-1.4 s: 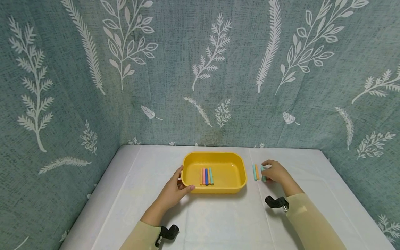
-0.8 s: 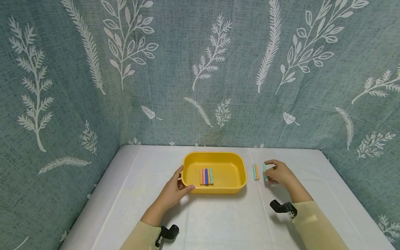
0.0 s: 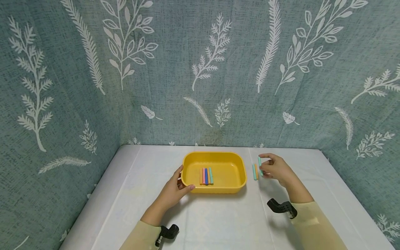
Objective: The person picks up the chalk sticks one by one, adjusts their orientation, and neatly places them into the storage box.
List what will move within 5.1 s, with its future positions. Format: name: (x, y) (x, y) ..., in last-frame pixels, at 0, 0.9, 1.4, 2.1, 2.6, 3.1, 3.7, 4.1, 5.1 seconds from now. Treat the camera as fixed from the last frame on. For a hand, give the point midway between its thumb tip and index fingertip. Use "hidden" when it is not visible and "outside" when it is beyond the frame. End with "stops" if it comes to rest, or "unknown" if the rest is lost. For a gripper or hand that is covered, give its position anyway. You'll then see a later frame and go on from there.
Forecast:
green chalk stick: (260, 165) (241, 163) (232, 162) (220, 166) (217, 171) (216, 174) stops
right hand: (253, 161) (235, 156) (226, 157) (214, 162) (211, 167) (209, 170) stops

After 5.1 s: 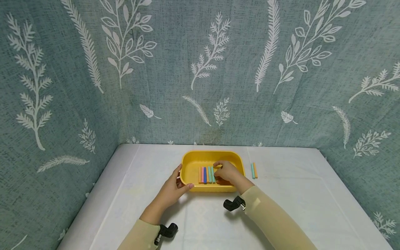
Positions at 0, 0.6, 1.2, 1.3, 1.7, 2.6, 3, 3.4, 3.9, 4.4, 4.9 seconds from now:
yellow-orange chalk stick: (255, 170) (255, 170) (255, 170) (255, 170) (255, 170) (255, 170) (255, 170) (254, 169) (255, 170) (256, 171) (260, 182)
right hand: (208, 170) (211, 166) (222, 161) (224, 161) (231, 160) (249, 162) (250, 164) (249, 164) (248, 167) (250, 169) (254, 176)

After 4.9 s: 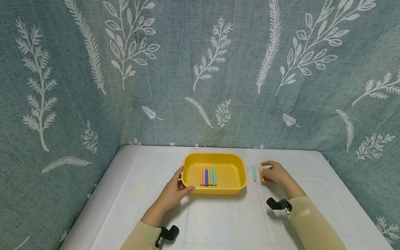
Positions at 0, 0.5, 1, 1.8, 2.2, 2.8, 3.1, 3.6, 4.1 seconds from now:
yellow-orange chalk stick: (262, 173) (260, 168) (250, 164) (226, 166) (222, 168) (218, 173) (218, 174) stops
right hand: (255, 169) (253, 163) (243, 158) (220, 161) (216, 163) (212, 169) stops

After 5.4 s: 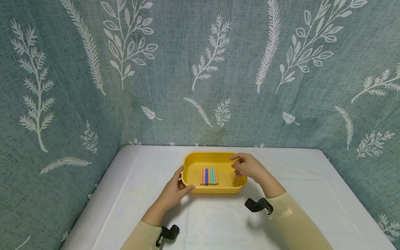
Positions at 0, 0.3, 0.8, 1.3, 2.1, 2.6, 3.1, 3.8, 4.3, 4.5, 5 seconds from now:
green chalk stick: (254, 172) (254, 172) (254, 172) (254, 172) (253, 172) (254, 172) (256, 170) (247, 163) (232, 164) (227, 166) (222, 169)
right hand: (226, 163) (235, 160) (247, 160) (251, 164) (247, 168) (248, 168) (250, 165) (241, 157) (227, 160) (222, 161) (216, 164)

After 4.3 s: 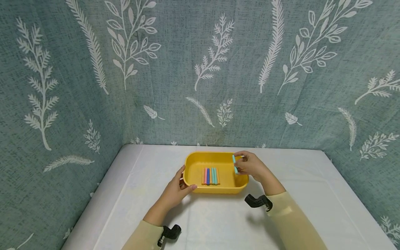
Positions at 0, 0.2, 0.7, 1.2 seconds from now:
green chalk stick: (235, 164) (230, 166) (224, 169) (222, 173)
right hand: (228, 160) (224, 161) (218, 164) (216, 169)

